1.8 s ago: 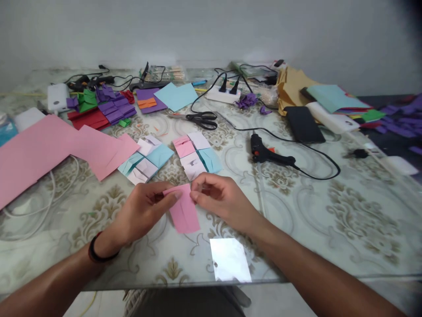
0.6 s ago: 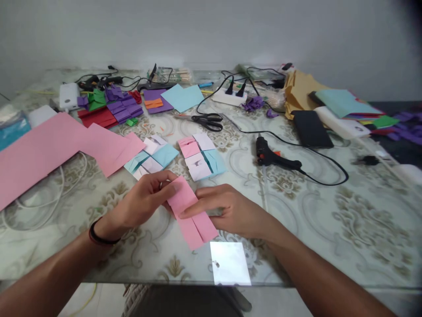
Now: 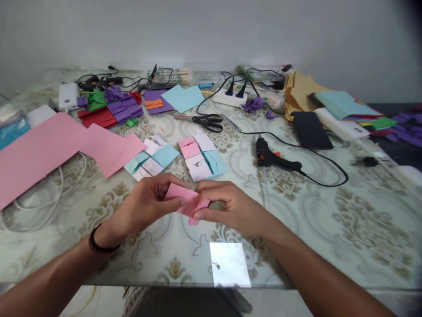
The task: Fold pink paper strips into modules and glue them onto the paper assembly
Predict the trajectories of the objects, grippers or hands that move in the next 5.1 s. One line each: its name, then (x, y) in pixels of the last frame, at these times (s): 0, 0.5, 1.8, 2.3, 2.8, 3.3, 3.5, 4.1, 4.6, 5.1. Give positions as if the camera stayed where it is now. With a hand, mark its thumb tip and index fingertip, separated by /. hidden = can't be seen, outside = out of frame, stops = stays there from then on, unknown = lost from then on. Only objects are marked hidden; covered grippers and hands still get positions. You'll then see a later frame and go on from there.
small folded pink paper: (187, 202) (190, 204) (188, 203) (185, 199) (186, 197) (187, 196) (189, 197) (187, 215) (192, 214) (194, 217)
left hand: (188, 200)/(187, 195) (189, 199)/(190, 206) (186, 196)/(184, 205) (184, 192)/(165, 206) (185, 192)/(164, 205) (185, 191)/(175, 207) (186, 192)/(173, 210) (187, 197)/(184, 211) (189, 198)/(190, 205) (187, 205)/(182, 210)
right hand: (189, 219)/(193, 219) (185, 211)/(190, 195) (192, 192)/(197, 200) (189, 193)/(205, 205) (189, 195)/(203, 206) (189, 194)/(201, 204) (193, 188)/(198, 197) (197, 203)/(202, 207) (197, 202)/(198, 203) (200, 207)/(202, 209)

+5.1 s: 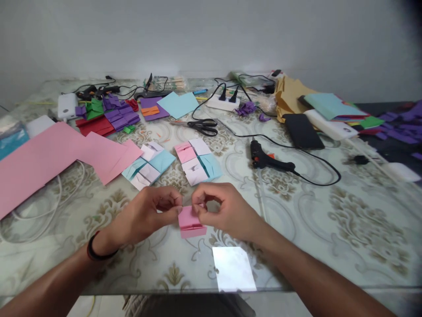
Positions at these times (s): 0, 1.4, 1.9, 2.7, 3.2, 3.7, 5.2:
small folded pink paper: (191, 221) (191, 211) (185, 196) (185, 217) (193, 208) (188, 208) (185, 210)
left hand: (184, 209)/(179, 215) (177, 204)/(178, 208) (179, 195)/(180, 199) (182, 212)/(178, 222) (186, 206)/(183, 215) (186, 203)/(186, 210) (184, 204)/(188, 210)
right hand: (196, 211)/(197, 213) (197, 202)/(200, 205) (194, 194)/(200, 197) (196, 212)/(199, 213) (194, 196)/(197, 198) (188, 201)/(195, 205) (189, 204)/(192, 207)

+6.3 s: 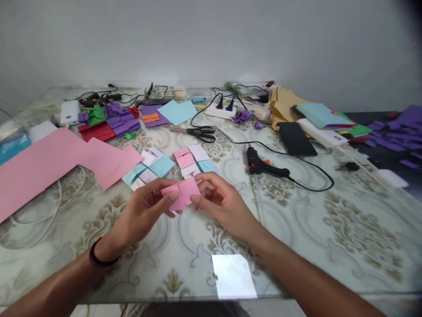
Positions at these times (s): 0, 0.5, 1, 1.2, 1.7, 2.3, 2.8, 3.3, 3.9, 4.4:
left hand: (179, 191)/(181, 191) (174, 192)/(177, 180) (179, 203)/(180, 183) (173, 198)/(179, 182) (174, 199)/(180, 182) (178, 203)/(178, 185) (177, 204)/(180, 194) (172, 200)/(168, 196) (173, 198)/(167, 190) (183, 211)/(185, 202)
right hand: (191, 197)/(192, 186) (199, 196)/(190, 196) (196, 201)/(188, 191) (197, 200)/(190, 186) (197, 208)/(192, 193) (200, 207)/(196, 194) (196, 202)/(190, 197) (194, 200)/(198, 198) (193, 199)/(204, 198) (192, 206)/(197, 209)

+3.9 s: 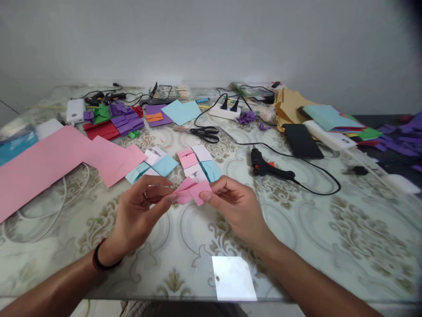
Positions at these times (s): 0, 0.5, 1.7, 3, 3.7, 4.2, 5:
small folded pink paper: (191, 191) (183, 200) (192, 219) (191, 203) (193, 201) stops
left hand: (176, 197)/(170, 190) (186, 211)/(188, 201) (187, 223)/(197, 215) (189, 209)/(191, 208) (189, 209)/(190, 218) (188, 206)/(190, 214) (187, 205)/(188, 216)
right hand: (197, 199)/(207, 198) (195, 205)/(199, 209) (198, 222)/(201, 218) (193, 202)/(196, 212) (189, 209)/(188, 208) (190, 207)/(187, 208) (188, 203)/(190, 207)

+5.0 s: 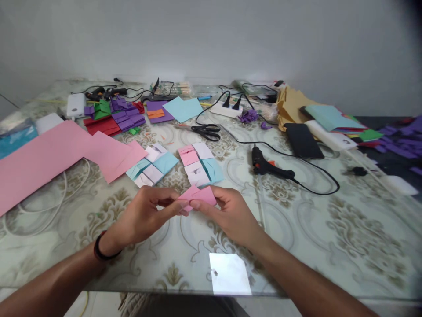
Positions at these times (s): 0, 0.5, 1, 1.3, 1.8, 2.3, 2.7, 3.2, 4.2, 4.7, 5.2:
small folded pink paper: (196, 197) (189, 199) (188, 210) (187, 200) (188, 205) (179, 193) (188, 202) (191, 206) (193, 186) (191, 195) (190, 203)
left hand: (188, 201)/(188, 212) (185, 202)/(180, 209) (181, 208)/(192, 208) (183, 202)/(181, 204) (188, 210)/(176, 220) (180, 198)/(176, 208) (182, 204)/(188, 190) (185, 208)/(187, 207) (176, 190)/(172, 193) (181, 199)/(177, 173) (186, 205)/(183, 213)
right hand: (189, 199)/(191, 204) (191, 199)/(197, 207) (197, 206)/(200, 214) (196, 201)/(201, 206) (193, 212)/(195, 213) (211, 198)/(221, 204) (202, 201)/(205, 204) (197, 205)/(200, 209) (195, 190)/(201, 203) (195, 208)/(197, 207) (191, 212)/(191, 207)

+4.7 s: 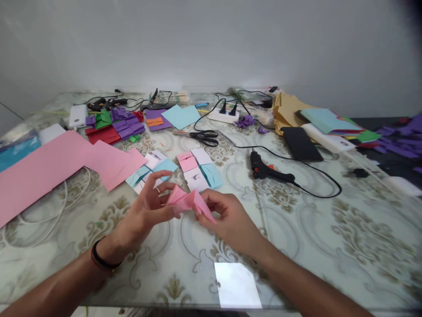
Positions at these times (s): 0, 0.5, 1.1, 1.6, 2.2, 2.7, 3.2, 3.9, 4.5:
small folded pink paper: (190, 202) (190, 210) (180, 204) (188, 209) (191, 191) (191, 206) (191, 202) (194, 188) (190, 197)
left hand: (180, 206)/(176, 179) (186, 212)/(183, 220) (183, 209)/(180, 221) (187, 217)/(192, 202) (176, 196)/(177, 196) (184, 214)/(190, 207) (180, 211)/(184, 215) (168, 192)/(178, 182) (183, 200)/(185, 195)
right hand: (195, 215)/(196, 214) (191, 219)/(190, 214) (203, 210)/(205, 208) (193, 206)/(198, 209) (206, 197)/(203, 193) (199, 206)/(195, 210) (203, 212)/(204, 216) (203, 197)/(194, 192) (197, 204)/(192, 187)

